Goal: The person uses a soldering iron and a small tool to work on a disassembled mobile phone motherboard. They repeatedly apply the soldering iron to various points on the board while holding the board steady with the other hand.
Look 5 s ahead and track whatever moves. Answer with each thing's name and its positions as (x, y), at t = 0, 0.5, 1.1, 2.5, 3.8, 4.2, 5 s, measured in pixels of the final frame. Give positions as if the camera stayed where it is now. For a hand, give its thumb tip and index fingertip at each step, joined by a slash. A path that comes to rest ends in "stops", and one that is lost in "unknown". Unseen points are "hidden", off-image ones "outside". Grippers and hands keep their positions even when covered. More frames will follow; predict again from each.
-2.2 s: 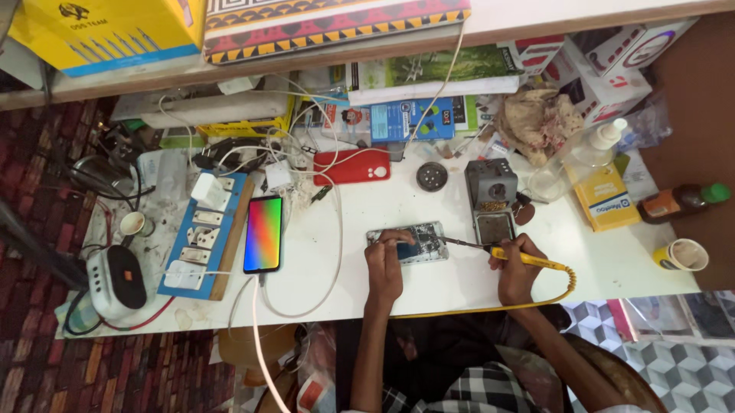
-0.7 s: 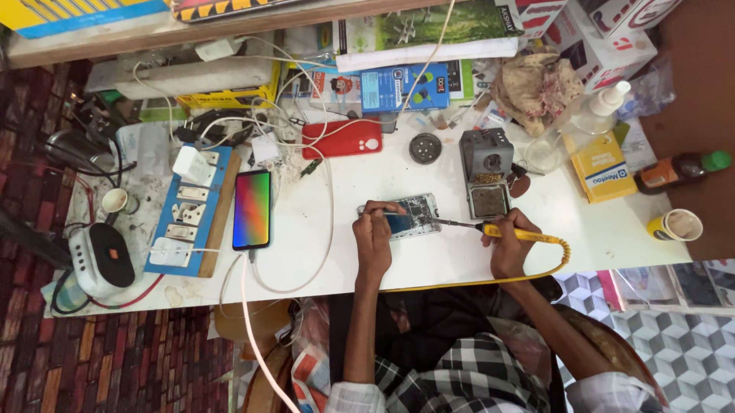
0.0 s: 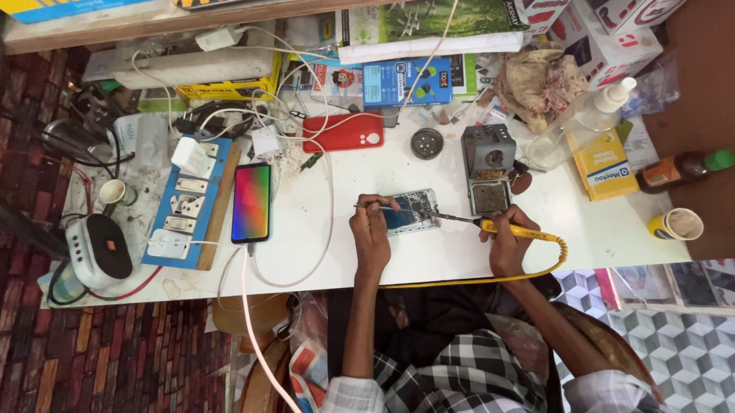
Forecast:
left hand: (374, 200)/(387, 203) (373, 199)/(385, 203) (374, 200)/(386, 203) (369, 199)/(384, 194) (375, 200)/(381, 187) (381, 199)/(397, 187) (379, 204)/(389, 193)

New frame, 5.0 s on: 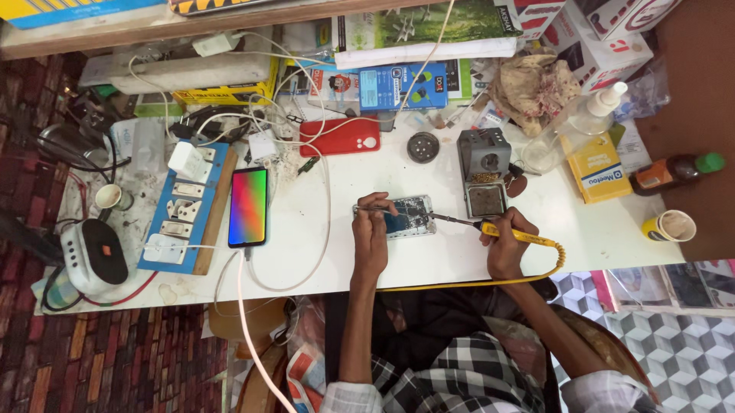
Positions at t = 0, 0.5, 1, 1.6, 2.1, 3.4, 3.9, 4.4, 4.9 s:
yellow soldering iron: (491, 229) (489, 228) (489, 227) (487, 227) (488, 230) (486, 231) (485, 230) (488, 228) (506, 224)
disassembled white phone: (395, 218) (395, 218) (395, 218) (395, 218) (395, 218) (395, 218) (395, 218) (395, 218) (401, 232)
thin metal tweezers: (382, 210) (383, 210) (382, 210) (383, 212) (382, 213) (381, 211) (382, 213) (382, 210) (373, 189)
left hand: (378, 208)/(387, 198) (379, 205)/(391, 201) (377, 207)/(390, 204) (376, 207)/(389, 204) (374, 206)/(387, 204) (374, 210)/(386, 204) (375, 207)/(389, 203) (375, 207)/(388, 203) (372, 179)/(384, 189)
right hand: (499, 215)/(496, 232) (499, 216)/(494, 230) (497, 215)/(492, 230) (496, 215)/(493, 231) (498, 216)/(492, 230) (491, 216)/(490, 232) (494, 216)/(491, 230) (494, 215)/(493, 231) (527, 214)/(508, 219)

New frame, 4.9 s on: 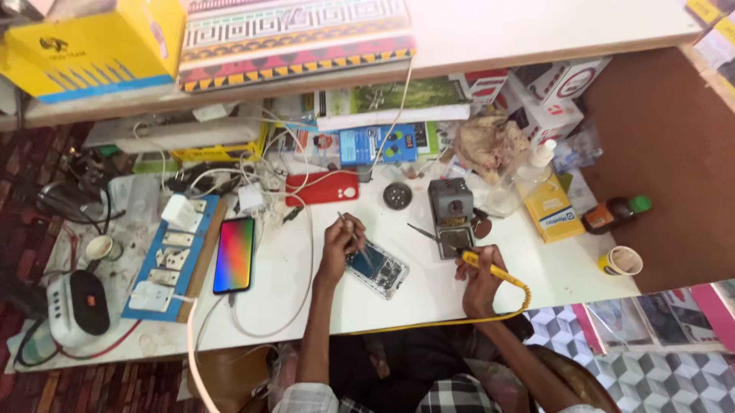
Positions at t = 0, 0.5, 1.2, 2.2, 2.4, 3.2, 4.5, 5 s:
disassembled white phone: (374, 267) (372, 254) (378, 249) stops
thin metal tweezers: (349, 229) (345, 235) (338, 243) (344, 249) (347, 250) (346, 254) (351, 257) (348, 260)
left hand: (348, 221)/(360, 230) (355, 250)/(337, 249) (333, 234)/(346, 228) (337, 240)/(349, 240) (340, 243)/(352, 245) (342, 248)/(352, 252) (352, 254)/(359, 256) (354, 258)/(361, 259)
right hand: (488, 249)/(473, 254) (491, 246)/(476, 256) (497, 248)/(472, 262) (488, 247)/(467, 262) (487, 245)/(468, 261) (474, 241)/(459, 262) (477, 261)/(470, 267) (467, 251)/(458, 259)

